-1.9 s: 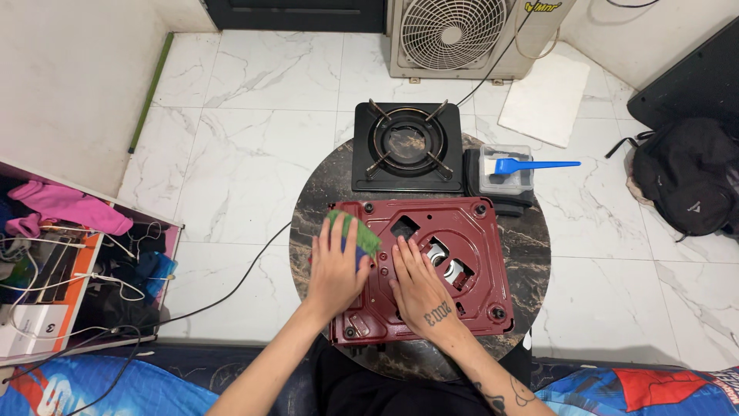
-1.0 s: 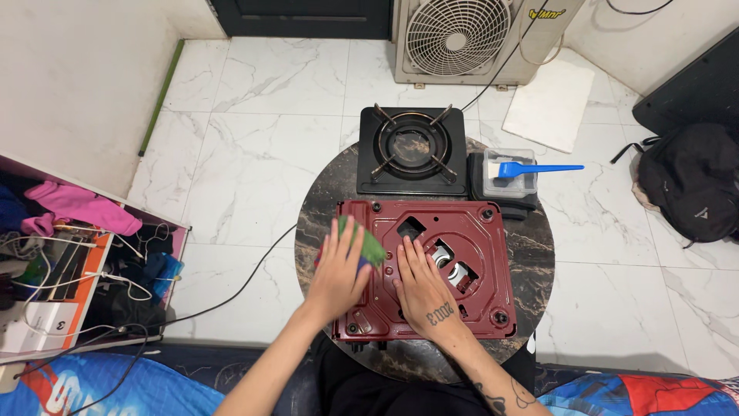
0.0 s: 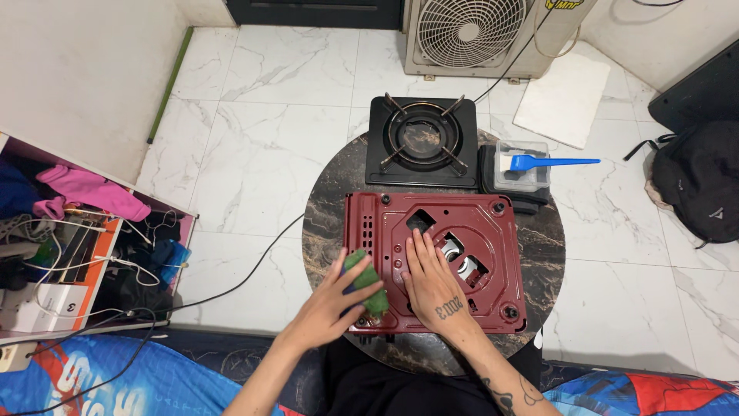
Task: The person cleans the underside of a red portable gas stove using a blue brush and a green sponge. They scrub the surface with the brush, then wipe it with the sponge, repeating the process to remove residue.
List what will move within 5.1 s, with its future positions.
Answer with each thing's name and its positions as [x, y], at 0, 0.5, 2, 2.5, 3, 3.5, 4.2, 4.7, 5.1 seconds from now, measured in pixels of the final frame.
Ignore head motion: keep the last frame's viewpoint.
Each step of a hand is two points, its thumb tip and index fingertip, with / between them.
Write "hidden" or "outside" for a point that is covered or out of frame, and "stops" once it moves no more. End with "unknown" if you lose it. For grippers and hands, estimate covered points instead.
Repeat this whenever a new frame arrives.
multicolored sponge cloth: [365, 284] [360, 207] [370, 251] [365, 258] [371, 258] [362, 245] [373, 248] [373, 262] [366, 247]
left hand: [365, 305]/[382, 281] [371, 217]/[348, 190] [389, 273]/[397, 241] [383, 288]/[384, 268] [391, 284]/[395, 263] [380, 264]/[385, 248] [396, 273]/[403, 246] [385, 293]/[397, 270] [377, 275]/[390, 250]

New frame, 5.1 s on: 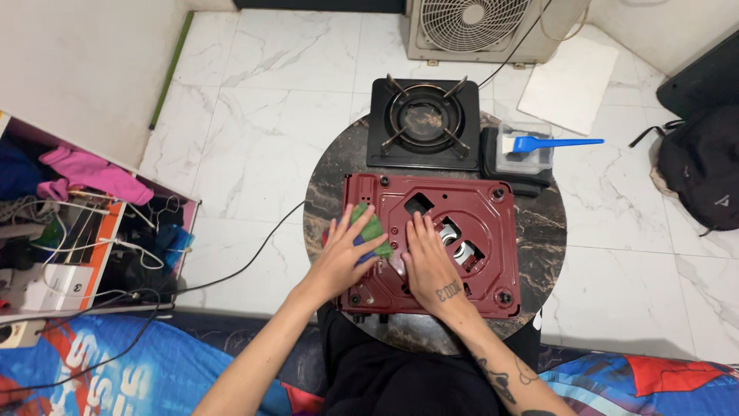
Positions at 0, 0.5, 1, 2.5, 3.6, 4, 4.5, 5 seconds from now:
multicolored sponge cloth: [363, 233] [387, 241] [384, 237] [373, 299] [416, 246] [389, 313] [402, 283] [428, 213]
left hand: [373, 261]/[386, 236] [380, 227]/[381, 205] [338, 228]/[335, 203] [364, 205]/[335, 174] [338, 196]/[326, 181] [358, 202]/[340, 176] [358, 205]/[344, 182] [356, 206]/[344, 184]
right hand: [405, 254]/[410, 223] [413, 197]/[378, 187] [391, 227]/[384, 217] [399, 328]/[367, 296] [415, 258]/[413, 222] [389, 361]/[374, 309] [400, 327]/[393, 275] [414, 232]/[420, 199]

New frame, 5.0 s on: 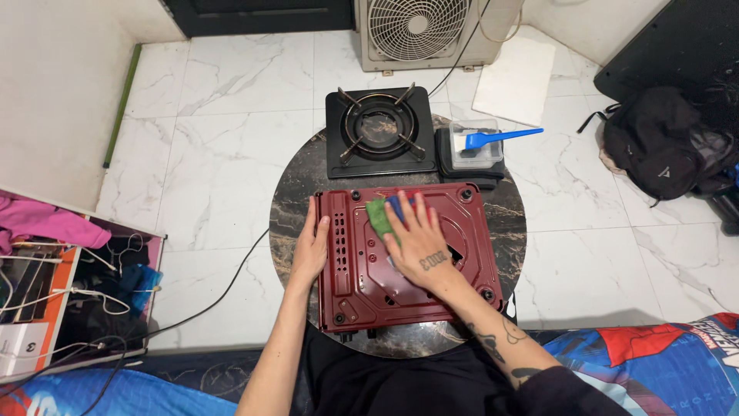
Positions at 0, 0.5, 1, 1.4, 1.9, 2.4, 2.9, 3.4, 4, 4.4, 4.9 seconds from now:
multicolored sponge cloth: [396, 216] [381, 231] [389, 235] [379, 208] [375, 187] [376, 189] [384, 217] [391, 275] [388, 280] [373, 241] [369, 228]
left hand: [325, 216]/[311, 195] [324, 215]/[306, 195] [334, 218]/[319, 192] [367, 237]/[341, 206] [362, 236]/[341, 207] [362, 235]/[341, 207] [360, 237]/[342, 209] [354, 234]/[340, 207] [349, 237]/[339, 207] stops
right hand: [384, 236]/[387, 203] [380, 265]/[371, 229] [388, 261]/[379, 228] [376, 236]/[375, 199] [370, 197]/[374, 177] [365, 207]/[371, 177] [380, 243]/[377, 213] [390, 299]/[380, 269] [377, 304]/[374, 266] [364, 262]/[364, 228] [358, 250]/[357, 217]

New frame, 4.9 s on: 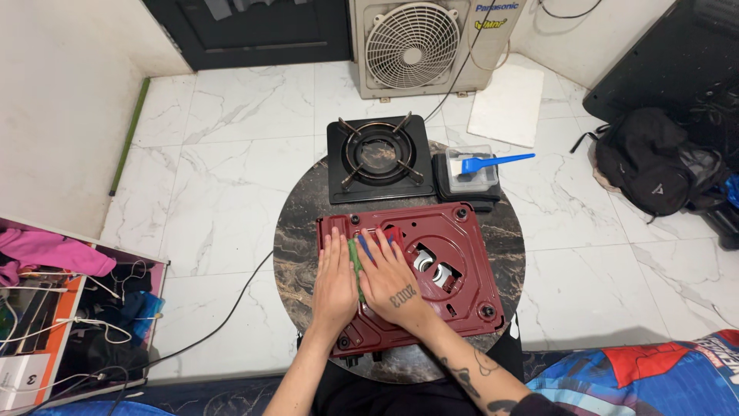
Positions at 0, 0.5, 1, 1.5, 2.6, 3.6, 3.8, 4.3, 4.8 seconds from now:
multicolored sponge cloth: [372, 252] [378, 272] [391, 306] [390, 295] [373, 252] [417, 246] [391, 264] [373, 268] [398, 288]
right hand: [362, 274]/[359, 241] [369, 290]/[367, 256] [387, 331]/[381, 293] [384, 314]/[380, 278] [362, 274]/[364, 239] [431, 253]/[417, 246] [427, 255]/[403, 247] [371, 277]/[365, 247] [383, 309]/[380, 272]

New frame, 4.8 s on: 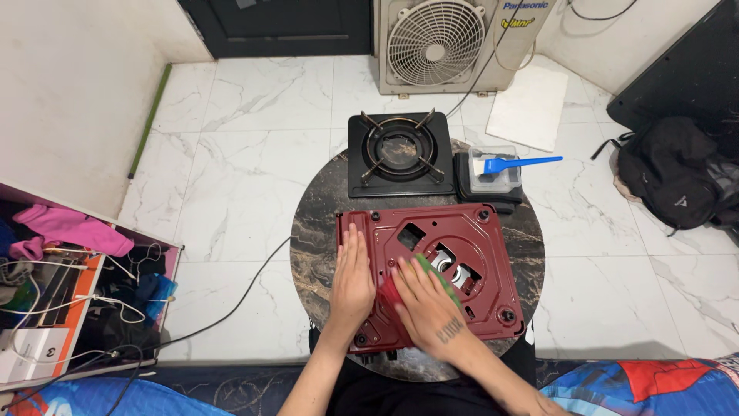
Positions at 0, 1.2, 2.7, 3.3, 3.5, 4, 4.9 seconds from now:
multicolored sponge cloth: [416, 284] [446, 238] [431, 305] [516, 291] [520, 319] [500, 292] [536, 302]
left hand: [361, 262]/[359, 230] [375, 257]/[359, 229] stops
right hand: [399, 305]/[397, 268] [429, 244]/[447, 212] [421, 315]/[416, 284] [527, 301]/[519, 268] [528, 324]/[529, 291] [499, 296]/[507, 287] [544, 309]/[547, 288]

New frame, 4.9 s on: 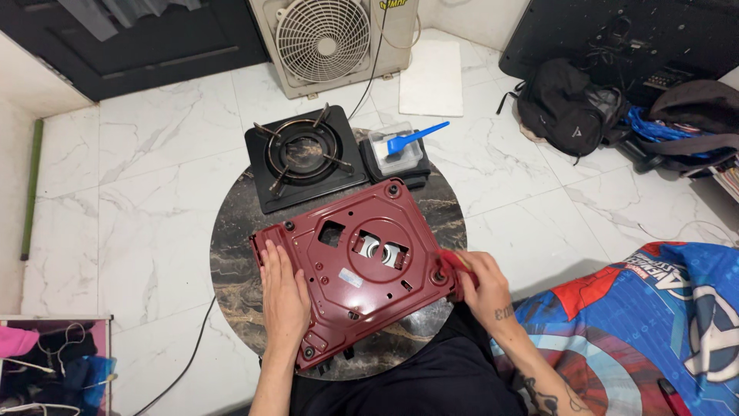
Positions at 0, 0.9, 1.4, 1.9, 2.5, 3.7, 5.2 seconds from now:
multicolored sponge cloth: [455, 268] [467, 257] [440, 202] [400, 191] [404, 203] [392, 221] [366, 223]
right hand: [464, 272]/[461, 252] [463, 260]/[466, 248] [436, 207]/[446, 190] [396, 199]/[409, 196] [410, 209]/[409, 200] [382, 243]/[374, 212] [353, 235]/[356, 202]

